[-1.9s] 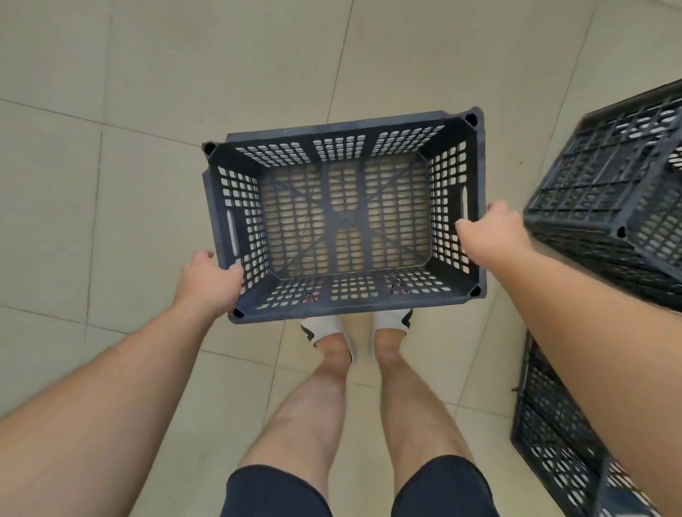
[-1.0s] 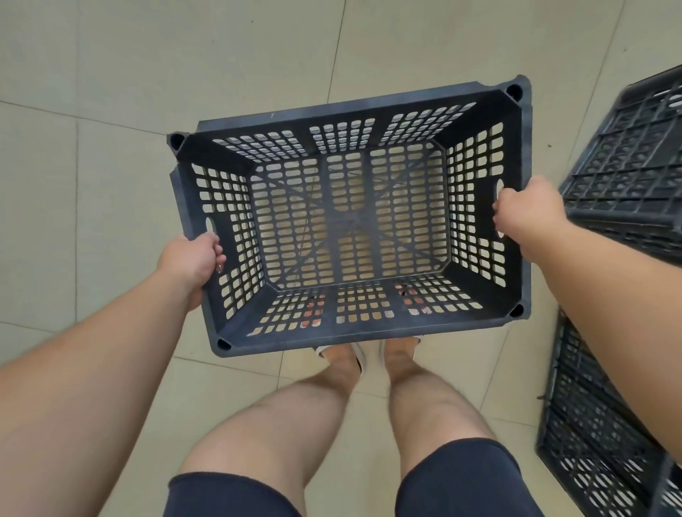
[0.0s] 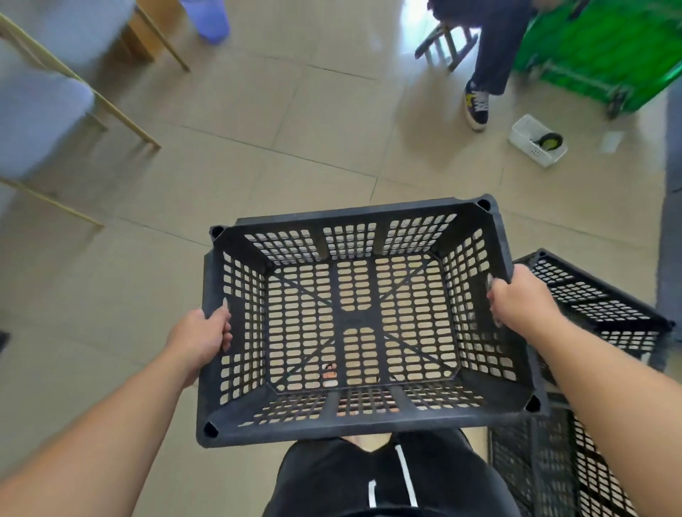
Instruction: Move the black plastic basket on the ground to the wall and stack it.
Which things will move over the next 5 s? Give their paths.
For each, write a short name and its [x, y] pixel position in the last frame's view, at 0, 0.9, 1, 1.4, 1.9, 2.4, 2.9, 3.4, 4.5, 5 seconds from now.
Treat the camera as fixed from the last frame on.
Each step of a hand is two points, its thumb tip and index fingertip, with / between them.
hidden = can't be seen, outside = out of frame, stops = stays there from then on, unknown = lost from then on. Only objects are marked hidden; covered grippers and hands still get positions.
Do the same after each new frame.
black plastic basket: [357, 320] [165, 472] outside outside outside outside outside outside outside outside
left hand: [224, 307]/[228, 323] outside outside outside outside outside outside outside outside outside
right hand: [494, 277]/[498, 281] [303, 250]/[314, 239] [236, 280]/[245, 267] outside outside outside outside outside outside outside

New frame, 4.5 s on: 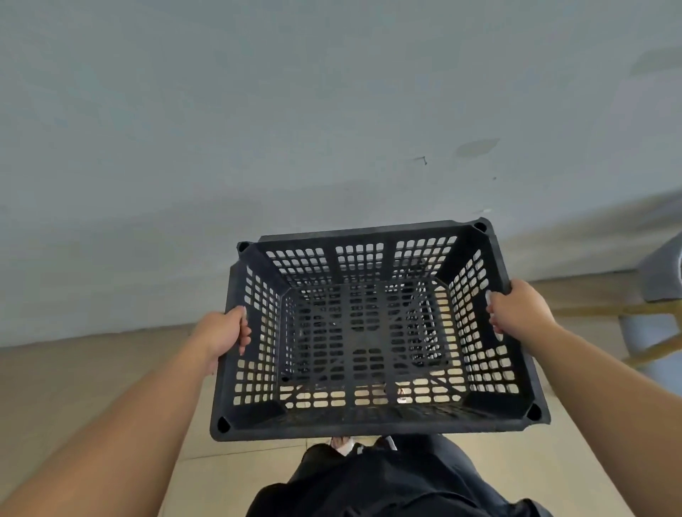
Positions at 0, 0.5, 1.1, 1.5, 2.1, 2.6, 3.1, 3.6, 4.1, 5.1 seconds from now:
black plastic basket: [368, 333] [365, 293] [358, 287] [357, 287] [355, 289] [356, 289] [354, 292] [355, 291] [359, 292] [348, 309]
left hand: [241, 308]/[249, 327] [255, 279]/[264, 293] [256, 277]/[263, 293] [253, 279]/[261, 297] [249, 283]/[256, 300] [251, 282]/[256, 301] [253, 283]/[256, 302] [254, 282]/[254, 298] [258, 291]/[247, 295] [364, 339]/[371, 302]
right hand: [490, 296]/[491, 299] [466, 255]/[470, 260] [459, 256]/[465, 261] [456, 257]/[463, 261] [454, 259]/[461, 264] [454, 257]/[462, 261] [455, 260]/[462, 263] [456, 259]/[464, 265] [454, 262]/[462, 260] [462, 376]/[487, 354]

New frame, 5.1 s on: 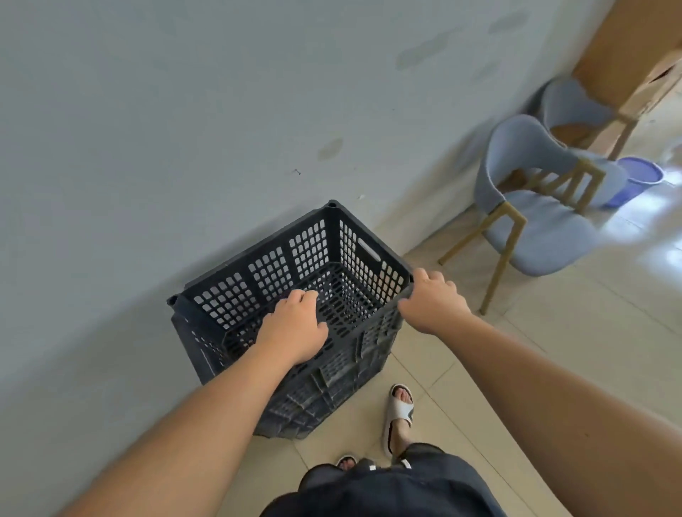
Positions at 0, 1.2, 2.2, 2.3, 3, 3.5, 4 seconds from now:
left hand: [324, 318]/[314, 290] outside unknown
right hand: [406, 299]/[414, 278] outside unknown

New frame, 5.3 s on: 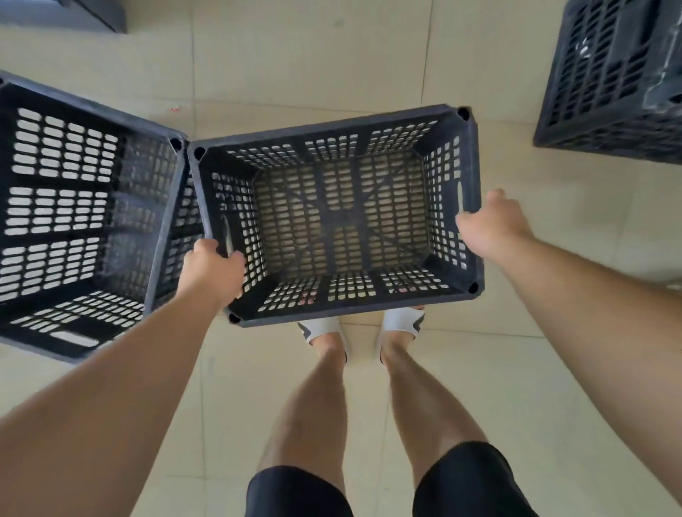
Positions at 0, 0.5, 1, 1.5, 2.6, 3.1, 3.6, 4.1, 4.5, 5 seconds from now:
black plastic basket: [339, 216] [338, 212] [358, 221] [392, 256] hidden hidden outside outside outside outside
left hand: [236, 251]/[216, 243] [228, 234]/[229, 236] [227, 224]/[227, 232] [129, 241]/[134, 255] unknown
right hand: [466, 214]/[488, 206] [463, 193]/[464, 197] [501, 205]/[501, 216] outside/[680, 272] unknown

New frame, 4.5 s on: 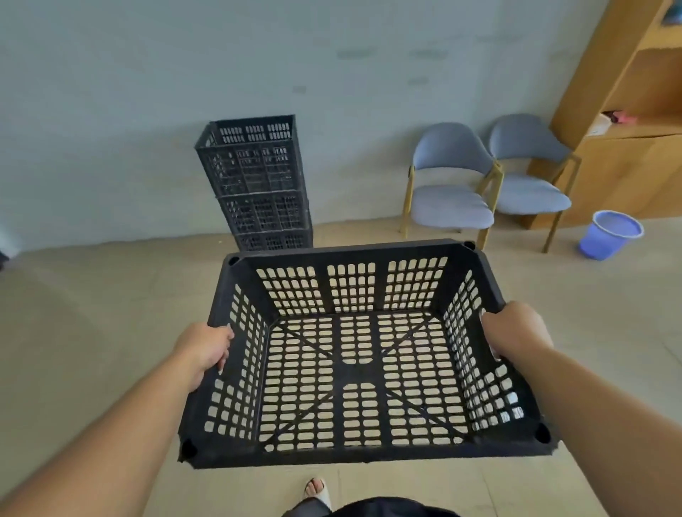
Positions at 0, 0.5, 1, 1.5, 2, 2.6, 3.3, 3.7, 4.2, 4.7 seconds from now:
black plastic basket: [359, 357] [271, 287] [265, 217] [245, 162] [230, 114] [237, 94] [239, 96] stops
left hand: [228, 333]/[228, 349] [150, 269]/[150, 275] [168, 200]/[172, 203] [163, 137]/[163, 139] [155, 85]/[158, 86] [171, 66]/[174, 67] [180, 71]/[182, 73] [183, 73]/[185, 76] stops
right hand: [492, 319]/[491, 332] [359, 236]/[360, 250] [328, 166]/[332, 177] [301, 119]/[299, 122] [282, 76]/[279, 76] [282, 60]/[279, 60] [281, 64]/[280, 67] [283, 69]/[283, 69] [284, 74]/[288, 71] [283, 75]/[286, 74]

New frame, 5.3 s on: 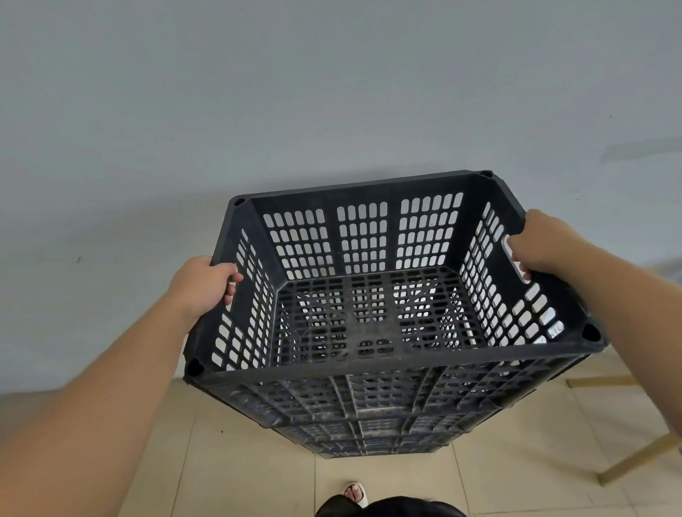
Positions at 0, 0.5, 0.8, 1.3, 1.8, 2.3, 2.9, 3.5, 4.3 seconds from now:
black plastic basket: [378, 296] [376, 295] [361, 304] [361, 304] [361, 304] [361, 304] hidden hidden hidden
left hand: [230, 266]/[238, 279] [226, 264]/[209, 247] [247, 298]/[218, 265] [380, 299]/[361, 267] [600, 479]/[595, 406] unknown
right hand: [523, 253]/[526, 240] [514, 246]/[526, 218] [513, 274]/[530, 222] [585, 312]/[605, 270] outside unknown

